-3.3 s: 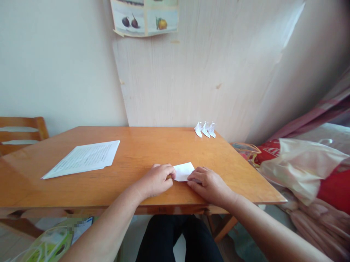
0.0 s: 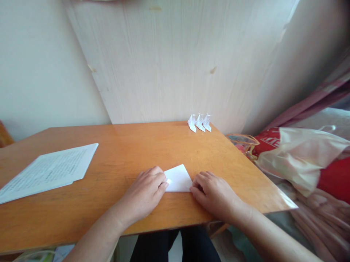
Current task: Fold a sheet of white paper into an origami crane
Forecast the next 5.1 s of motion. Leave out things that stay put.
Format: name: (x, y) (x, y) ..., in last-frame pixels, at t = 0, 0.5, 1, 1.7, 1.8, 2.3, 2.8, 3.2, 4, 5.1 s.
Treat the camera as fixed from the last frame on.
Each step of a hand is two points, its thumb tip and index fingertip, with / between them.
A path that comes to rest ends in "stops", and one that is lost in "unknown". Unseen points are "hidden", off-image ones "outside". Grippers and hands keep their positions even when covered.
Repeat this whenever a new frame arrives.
left hand: (167, 182)/(164, 190) (168, 181)/(165, 190) (168, 181)/(164, 189) (168, 181)/(164, 189) (167, 181)/(164, 189) (167, 184)/(169, 186) (163, 183)/(170, 185) (169, 183)/(169, 186) (168, 186)/(170, 185) (173, 190)/(185, 192)

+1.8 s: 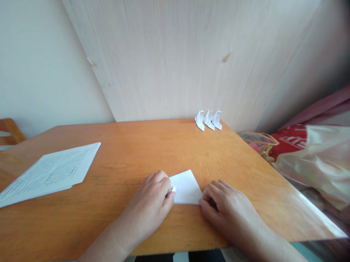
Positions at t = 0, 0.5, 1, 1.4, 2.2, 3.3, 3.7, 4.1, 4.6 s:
left hand: (172, 190)/(169, 199) (172, 193)/(174, 196) (168, 191)/(176, 194) (175, 192)/(175, 195) (173, 196)/(175, 195) (178, 200)/(193, 204) stops
right hand: (207, 200)/(209, 207) (207, 200)/(209, 208) (208, 200)/(211, 207) (207, 199)/(210, 207) (207, 198)/(210, 202) (210, 195)/(211, 201) (205, 200)/(210, 202) (206, 203)/(201, 206) (194, 231)/(190, 215)

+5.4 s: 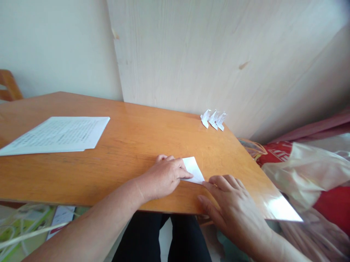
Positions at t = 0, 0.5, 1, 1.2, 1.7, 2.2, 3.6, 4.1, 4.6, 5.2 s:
small folded white paper: (190, 170) (189, 170) (188, 169) (187, 169) (185, 169) (184, 168) (184, 167) (183, 168) (184, 169) (187, 170)
left hand: (179, 176)/(193, 180) (180, 174)/(194, 169) (179, 174)/(194, 169) (174, 172)/(191, 164) (173, 174)/(188, 162) (173, 171)/(186, 163) (173, 176)/(186, 167) (172, 177)/(186, 169) (169, 176)/(185, 169) (168, 175)/(185, 168)
right hand: (203, 198)/(202, 191) (190, 195)/(189, 193) (184, 194)/(181, 191) (184, 192)/(185, 195) (186, 188)/(186, 193) (181, 192)/(180, 186) (181, 189)/(177, 187) (186, 182)/(177, 186) (193, 184)/(187, 189) (203, 188)/(196, 189)

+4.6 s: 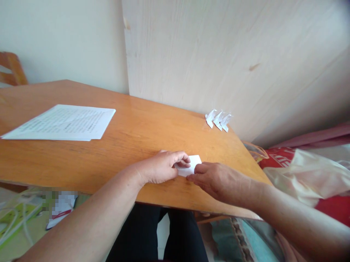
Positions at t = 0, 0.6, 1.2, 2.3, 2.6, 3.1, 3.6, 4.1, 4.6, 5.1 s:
small folded white paper: (189, 166) (191, 167) (193, 167) (193, 167) (192, 166) (193, 169) (193, 171) stops
left hand: (174, 172)/(190, 166) (172, 171)/(190, 165) (173, 169)/(189, 165) (173, 170)/(189, 165) (178, 164)/(186, 161) (180, 167)/(185, 168) (186, 174)/(187, 168) (182, 170)/(188, 169) (180, 175)/(189, 169) (179, 174)/(188, 169)
right hand: (198, 181)/(191, 186) (207, 186)/(200, 187) (221, 190)/(209, 190) (214, 201)/(204, 183) (204, 203)/(196, 185) (186, 212)/(182, 192) (197, 199)/(188, 192) (212, 187)/(203, 172) (211, 187)/(202, 174) (210, 182)/(200, 172)

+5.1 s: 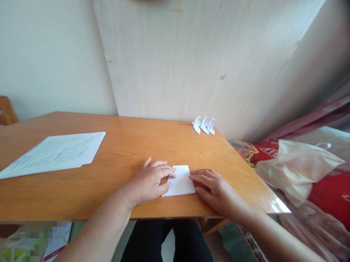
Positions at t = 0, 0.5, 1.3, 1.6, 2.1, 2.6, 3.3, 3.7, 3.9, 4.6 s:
left hand: (170, 184)/(178, 178) (168, 186)/(178, 179) (166, 190)/(178, 181) (167, 192)/(177, 180) (167, 189)/(178, 180) (171, 191)/(177, 182) (170, 188)/(178, 182) (169, 181)/(178, 185) (169, 182)/(177, 184) (169, 190)/(179, 184)
right hand: (199, 186)/(188, 179) (198, 186)/(188, 181) (194, 188)/(187, 185) (189, 180)/(186, 184) (186, 176)/(191, 181) stops

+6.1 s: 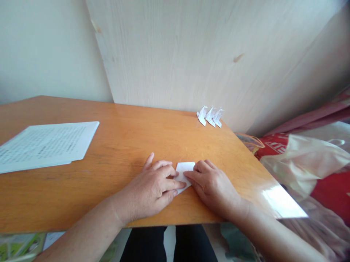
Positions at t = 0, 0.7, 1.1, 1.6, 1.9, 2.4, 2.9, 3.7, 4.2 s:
left hand: (176, 190)/(186, 190) (173, 186)/(182, 182) (176, 184)/(182, 186) (176, 185)/(185, 188) (179, 181)/(182, 186) (181, 185)/(180, 189) (182, 182)/(184, 188) (183, 185)/(190, 186) (182, 185)/(188, 187)
right hand: (191, 178)/(191, 184) (192, 177)/(192, 183) (191, 178)/(192, 183) (190, 177)/(189, 182) (190, 176)/(190, 181) (192, 175)/(193, 171) (192, 175)/(196, 172) (202, 168)/(200, 171) (196, 177)/(204, 176)

